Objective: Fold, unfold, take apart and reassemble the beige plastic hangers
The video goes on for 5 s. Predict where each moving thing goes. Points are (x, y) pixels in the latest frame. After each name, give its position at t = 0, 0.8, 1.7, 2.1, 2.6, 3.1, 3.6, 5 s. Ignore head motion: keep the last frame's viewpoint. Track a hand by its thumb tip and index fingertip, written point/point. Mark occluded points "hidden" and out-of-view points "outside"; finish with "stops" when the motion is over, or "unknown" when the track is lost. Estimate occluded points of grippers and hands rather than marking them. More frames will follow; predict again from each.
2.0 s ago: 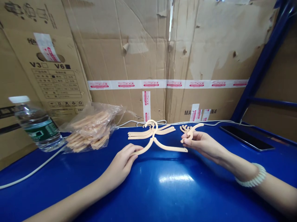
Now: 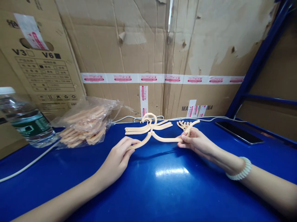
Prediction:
beige plastic hanger: (151, 132) (148, 145) (146, 141) stops
beige hanger end piece: (188, 129) (191, 140) (186, 145) (187, 144) (187, 145) (186, 145) (185, 145) (186, 141)
left hand: (135, 147)/(141, 145) (128, 149)/(132, 153) (125, 146)/(127, 150) (125, 145)/(128, 148) (126, 148)/(129, 149) (124, 147)/(131, 147) (126, 146)/(130, 148) (127, 144)/(129, 146)
right hand: (177, 137)/(184, 136) (191, 141)/(189, 141) (186, 145)/(189, 145) (185, 140)/(189, 143) (184, 147)/(186, 146) (184, 146)/(187, 146) (183, 145)/(186, 145) (184, 141)/(186, 142)

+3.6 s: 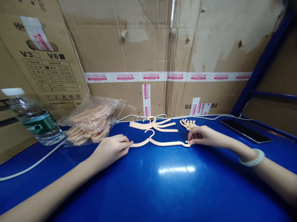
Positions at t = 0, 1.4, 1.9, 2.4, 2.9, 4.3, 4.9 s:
beige plastic hanger: (153, 126) (153, 126) (153, 126) (153, 126) (153, 126) (155, 124) (152, 134)
left hand: (130, 144)/(133, 146) (131, 143)/(132, 144) (128, 140)/(129, 144) (129, 143)/(126, 151) (126, 143)/(130, 152) (127, 142)/(135, 140) (136, 148)/(146, 142)
right hand: (187, 143)/(190, 143) (187, 139)/(189, 140) (188, 130)/(187, 133) (193, 122)/(192, 126) (187, 127)/(186, 130) (180, 134)/(176, 134) (193, 125)/(189, 123)

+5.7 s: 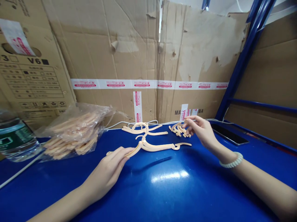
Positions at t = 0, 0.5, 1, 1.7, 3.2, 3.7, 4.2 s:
beige plastic hanger: (142, 142) (141, 143) (141, 144) (143, 146) (138, 150) stops
beige hanger end piece: (185, 123) (185, 121) (176, 129) (176, 130) (182, 149) (179, 146) hidden
left hand: (126, 158)/(135, 149) (125, 157)/(135, 149) (125, 158)/(135, 150) (125, 159)/(137, 151) (118, 158)/(123, 157) (119, 157)/(123, 156) (134, 174)/(132, 175)
right hand: (186, 118)/(184, 121) (175, 134)/(174, 130) (174, 138)/(173, 141) (173, 140)/(174, 143) (181, 151)/(181, 150) (178, 146)/(179, 146) (164, 163)/(163, 162)

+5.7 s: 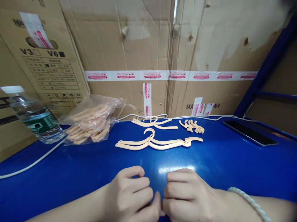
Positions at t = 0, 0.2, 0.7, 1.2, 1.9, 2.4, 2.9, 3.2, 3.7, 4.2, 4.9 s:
beige plastic hanger: (154, 125) (154, 125) (154, 125) (154, 125) (154, 125) (154, 125) (154, 125) (154, 125) (153, 124) (157, 113) (152, 136)
left hand: (162, 196)/(157, 202) (160, 195)/(155, 205) (159, 196)/(156, 203) (157, 189)/(154, 185) (159, 191)/(159, 191) (159, 204)/(156, 196) unknown
right hand: (163, 215)/(173, 217) (163, 212)/outside (168, 209)/(176, 220) (161, 196)/(161, 195) (167, 197)/(167, 207) (168, 214)/(167, 208) (170, 218)/(169, 212) (166, 174)/(168, 171) (166, 126)/(167, 125) (173, 119)/(174, 118) (173, 144)/(176, 144)

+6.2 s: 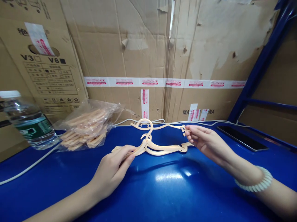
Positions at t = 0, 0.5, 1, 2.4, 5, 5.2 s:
beige plastic hanger: (147, 140) (146, 140) (147, 142) (143, 140) (146, 153) (146, 153)
beige hanger end piece: (180, 128) (192, 129) (186, 133) (189, 139) (193, 150) (193, 150)
left hand: (133, 154)/(140, 152) (133, 155)/(138, 151) (133, 155)/(140, 150) (127, 149)/(129, 152) (144, 218)/(140, 211) (145, 188)/(141, 190)
right hand: (190, 127)/(187, 128) (182, 138)/(184, 140) (180, 141)/(184, 144) (192, 137)/(189, 135) outside outside

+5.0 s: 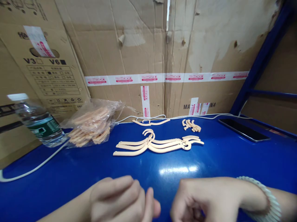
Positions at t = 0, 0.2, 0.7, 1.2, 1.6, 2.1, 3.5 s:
beige plastic hanger: (151, 124) (151, 124) (151, 124) (151, 124) (151, 124) (151, 124) (145, 137)
left hand: (147, 200)/(143, 195) (147, 175)/(143, 177) (148, 181)/(142, 181) (153, 197)/(149, 198) (152, 211)/(149, 203) (143, 139)/(148, 138) (135, 151)/(139, 146)
right hand: outside outside outside (162, 214)/(157, 207) (162, 219)/(161, 213) unknown

